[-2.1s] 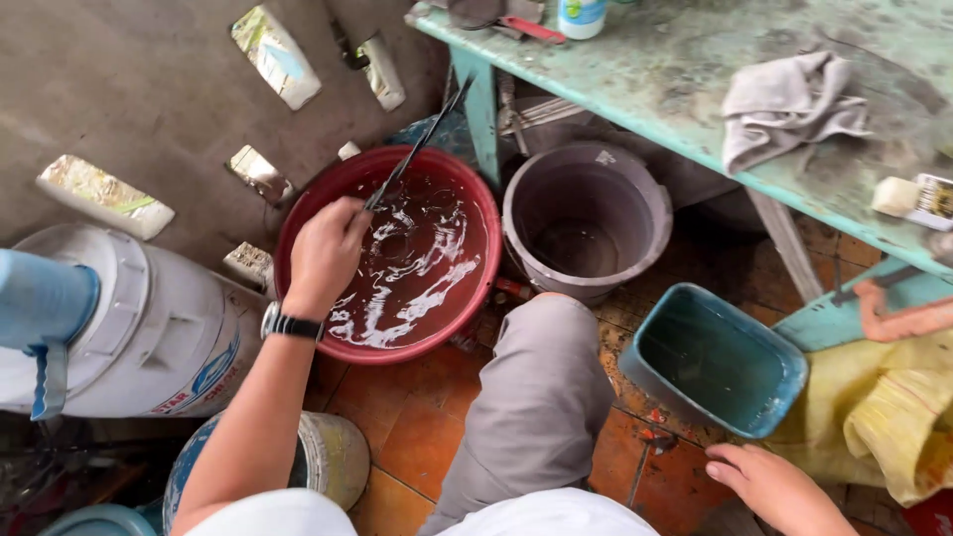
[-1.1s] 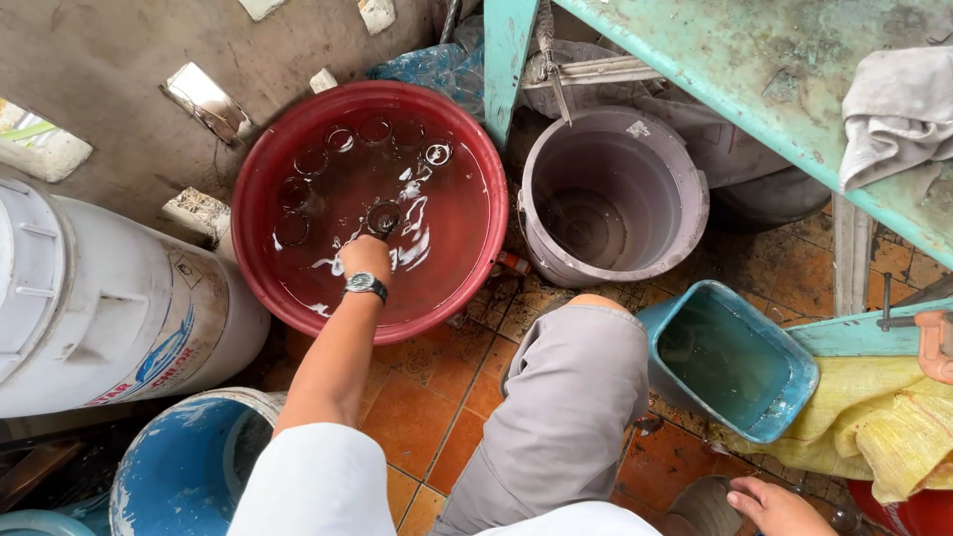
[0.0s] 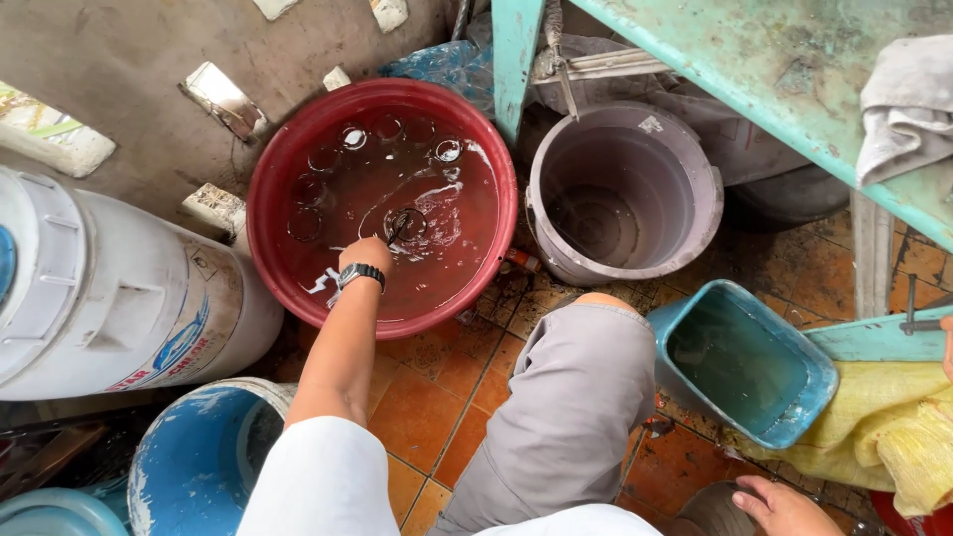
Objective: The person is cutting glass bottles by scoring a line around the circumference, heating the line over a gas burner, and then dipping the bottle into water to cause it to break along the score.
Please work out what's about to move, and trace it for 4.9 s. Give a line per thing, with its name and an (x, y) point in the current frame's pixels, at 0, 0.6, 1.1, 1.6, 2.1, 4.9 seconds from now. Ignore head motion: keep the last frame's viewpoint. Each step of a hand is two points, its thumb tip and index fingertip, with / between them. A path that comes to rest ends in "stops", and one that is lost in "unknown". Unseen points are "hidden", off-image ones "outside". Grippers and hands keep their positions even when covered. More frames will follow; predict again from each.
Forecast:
black hooked metal rod: (396, 229) (329, 267) (307, 266) (293, 254) (267, 242) hidden
cut glass bottle base: (405, 226) (345, 264) (313, 261) (305, 253) hidden hidden
left hand: (372, 258)/(379, 262) (302, 285)/(308, 291) (291, 293)/(298, 297) (257, 285)/(268, 290) (236, 284)/(251, 291) unknown
right hand: (732, 493)/(737, 479) (734, 487)/(742, 476) (735, 488)/(745, 477) (732, 475)/(739, 462) (735, 473)/(737, 454) (735, 485)/(730, 491)

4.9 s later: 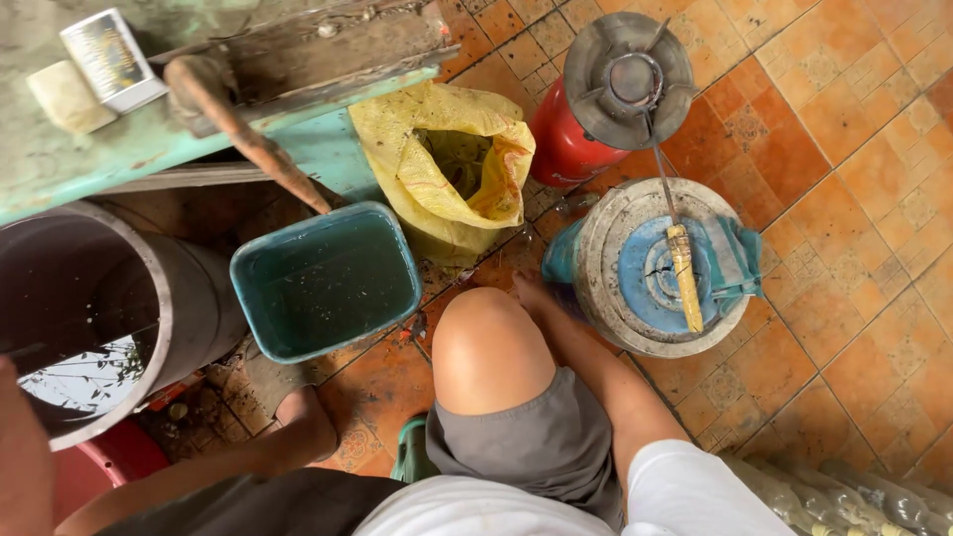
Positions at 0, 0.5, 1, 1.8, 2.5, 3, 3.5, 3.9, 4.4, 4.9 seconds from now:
right hand: (512, 264)/(520, 266) (529, 249)/(515, 264) (533, 246)/(519, 257) (541, 243)/(533, 252) (546, 182)/(576, 188) (558, 182)/(583, 194) (527, 217)/(532, 210) (511, 238)/(524, 222) (528, 268)/(516, 279) outside

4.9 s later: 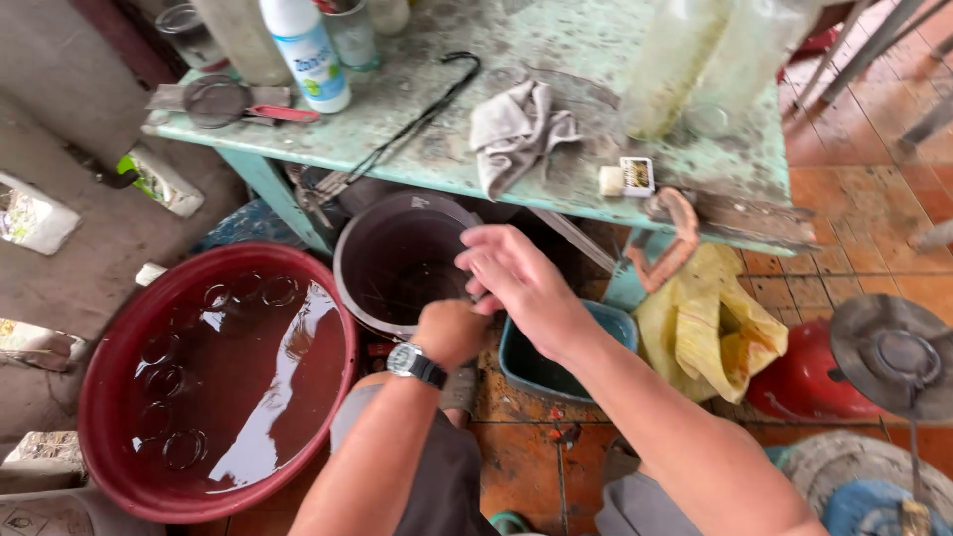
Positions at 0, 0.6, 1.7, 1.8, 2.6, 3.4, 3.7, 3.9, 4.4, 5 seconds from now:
black hooked metal rod: (414, 125) (421, 127) (798, 505) (764, 449) (735, 396) (709, 472) (700, 478) (717, 482) (703, 480) (841, 408)
left hand: (488, 331)/(477, 329) (480, 321)/(462, 311) (478, 345)/(468, 345) (481, 345)/(473, 340) (481, 334)/(468, 325) (476, 343)/(464, 331) (459, 348)/(452, 331) (460, 344)/(455, 331) (482, 354)/(481, 340) (493, 357)/(489, 359)
right hand: (476, 259)/(467, 238) (340, 175)/(322, 194) outside/(809, 520) (739, 499)/(757, 479) (722, 426)/(731, 412) (697, 507)/(717, 476) (683, 512)/(688, 504) (696, 519)/(727, 487) (694, 517)/(693, 504) outside/(816, 506)

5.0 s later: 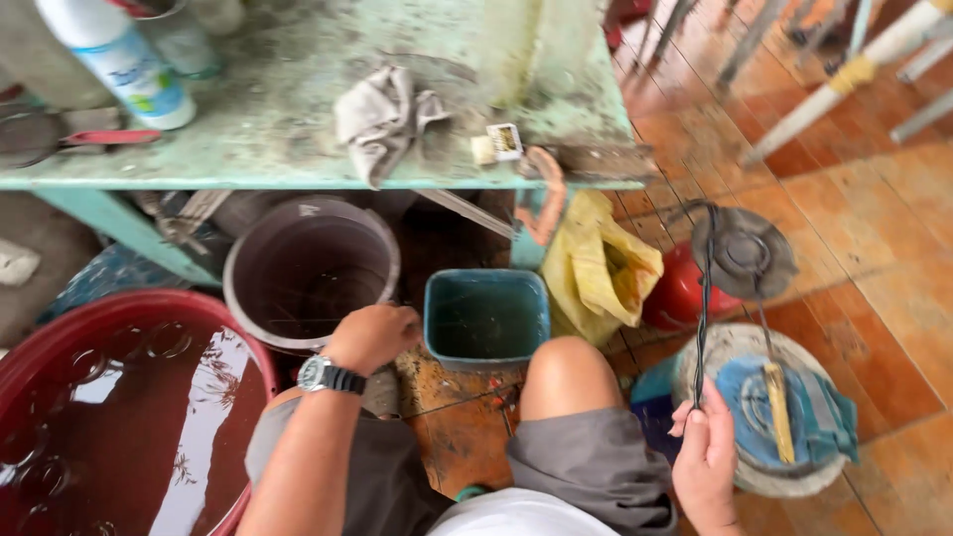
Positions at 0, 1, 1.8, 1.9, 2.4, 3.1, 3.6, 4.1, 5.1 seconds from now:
black hooked metal rod: (704, 298) (236, 87) hidden hidden hidden hidden hidden hidden hidden
cut-off glass bottle neck: (598, 392) (598, 392) (598, 392) (598, 392) (598, 392) (598, 392) (611, 365) (634, 280) hidden
left hand: (415, 335)/(412, 339) (402, 330)/(386, 324) (387, 338)/(373, 335) (387, 338)/(374, 336) (391, 332)/(381, 323) (362, 339)/(355, 330) (415, 327)/(401, 324) (408, 330)/(400, 327) (356, 351)/(351, 340)
right hand: (698, 415)/(705, 382) (283, 142)/(278, 133) (623, 437)/(636, 440) (623, 429)/(621, 430) (613, 380)/(605, 381) (624, 393)/(618, 382) (637, 390)/(635, 396) (652, 303)/(662, 320) (612, 437)/(609, 442)

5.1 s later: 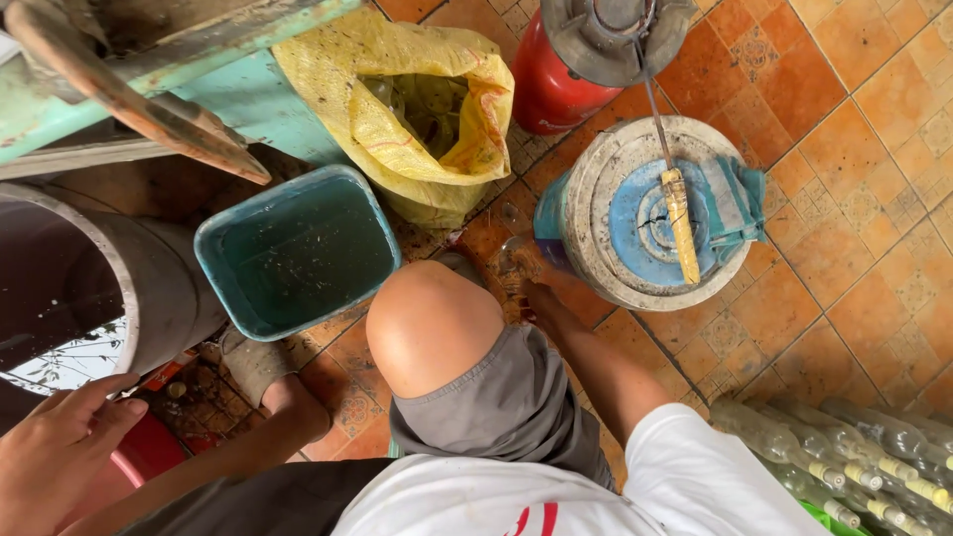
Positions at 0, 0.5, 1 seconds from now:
left hand: (136, 398)/(130, 377) (111, 441)/(152, 381) (150, 389)/(155, 369)
right hand: (522, 287)/(521, 293) (504, 258)/(515, 276) (520, 290)/(524, 285)

